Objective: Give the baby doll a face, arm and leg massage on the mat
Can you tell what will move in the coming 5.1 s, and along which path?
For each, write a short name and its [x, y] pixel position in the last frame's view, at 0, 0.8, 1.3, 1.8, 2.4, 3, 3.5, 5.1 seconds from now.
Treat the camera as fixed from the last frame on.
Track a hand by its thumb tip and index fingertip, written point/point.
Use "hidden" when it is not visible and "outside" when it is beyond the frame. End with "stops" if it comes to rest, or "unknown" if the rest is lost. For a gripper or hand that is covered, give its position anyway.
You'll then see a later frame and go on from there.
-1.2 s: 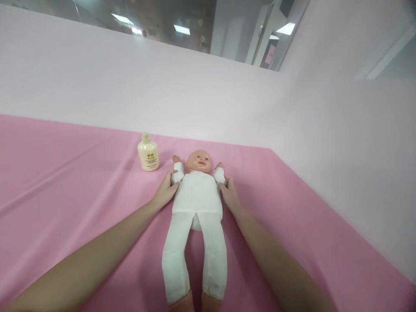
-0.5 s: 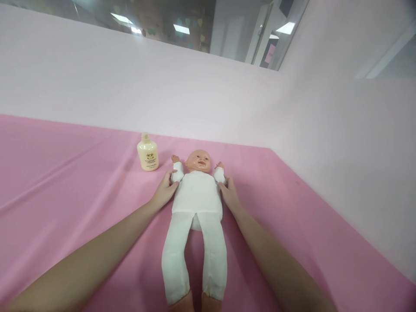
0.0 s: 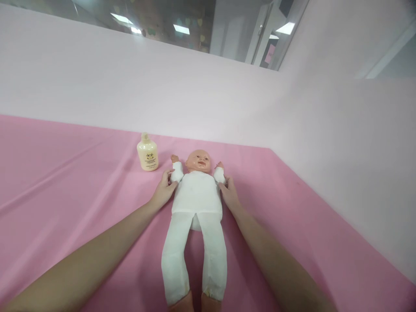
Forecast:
left hand: [177, 181]/[175, 170] [178, 181]/[175, 170] [178, 181]/[175, 170] [177, 185]/[177, 171] [179, 184]/[179, 177] [180, 184]/[180, 178] [180, 180]/[179, 172] [179, 180]/[177, 173]

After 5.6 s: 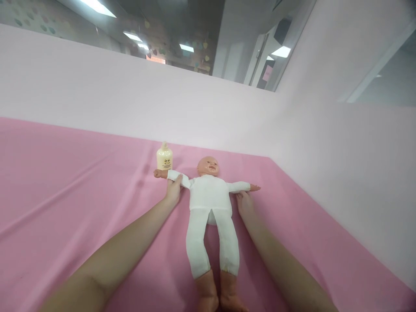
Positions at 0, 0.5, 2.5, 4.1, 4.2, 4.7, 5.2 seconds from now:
left hand: [183, 175]/[179, 173] [184, 177]/[179, 173] [199, 190]/[203, 182] [199, 187]/[199, 181] [201, 192]/[202, 181] [197, 185]/[196, 180] unknown
right hand: [241, 189]/[240, 183] [229, 230]/[223, 232] unknown

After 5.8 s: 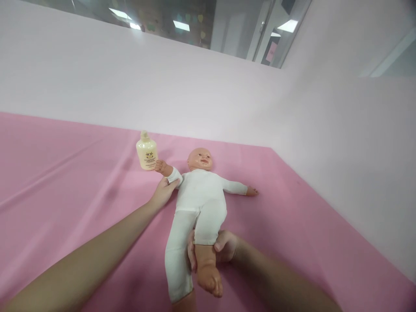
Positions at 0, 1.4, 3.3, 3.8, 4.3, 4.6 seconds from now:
right hand: [216, 246]/[192, 247] [213, 227]/[191, 236] [216, 248]/[191, 254] [229, 294]/[185, 280] [221, 234]/[201, 243] [222, 217]/[204, 229]

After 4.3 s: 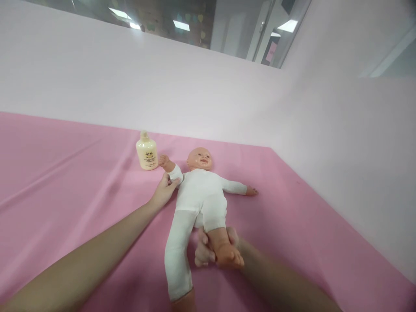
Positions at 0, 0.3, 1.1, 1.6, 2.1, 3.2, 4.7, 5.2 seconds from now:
left hand: [181, 179]/[178, 173] [186, 187]/[189, 177] stops
right hand: [221, 233]/[201, 242] [222, 216]/[204, 228] [217, 239]/[197, 246] [216, 245]/[194, 252] [216, 246]/[193, 253] [213, 252]/[195, 252] [221, 218]/[203, 226] [218, 209]/[202, 223]

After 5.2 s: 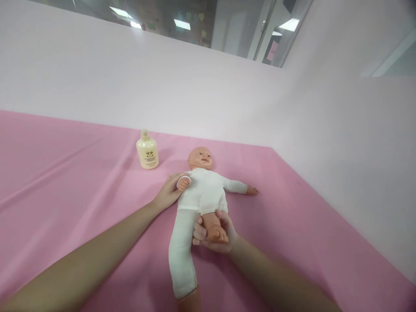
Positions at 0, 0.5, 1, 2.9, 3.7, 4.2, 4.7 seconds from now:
right hand: [217, 209]/[202, 222] [215, 226]/[196, 238] [217, 240]/[197, 249] [216, 213]/[199, 238] [210, 241]/[195, 256] [210, 239]/[195, 257] [210, 218]/[195, 242]

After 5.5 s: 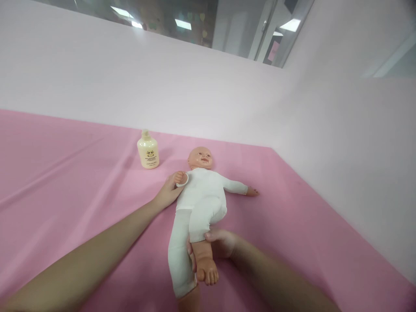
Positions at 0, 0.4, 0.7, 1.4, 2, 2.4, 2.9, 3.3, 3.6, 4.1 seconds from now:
right hand: [207, 233]/[190, 251] [213, 218]/[195, 242] [216, 210]/[198, 237] [210, 214]/[194, 242] [209, 226]/[190, 248] [206, 230]/[191, 249] [206, 233]/[190, 251] [207, 234]/[188, 251] [209, 220]/[192, 243] [216, 201]/[201, 224]

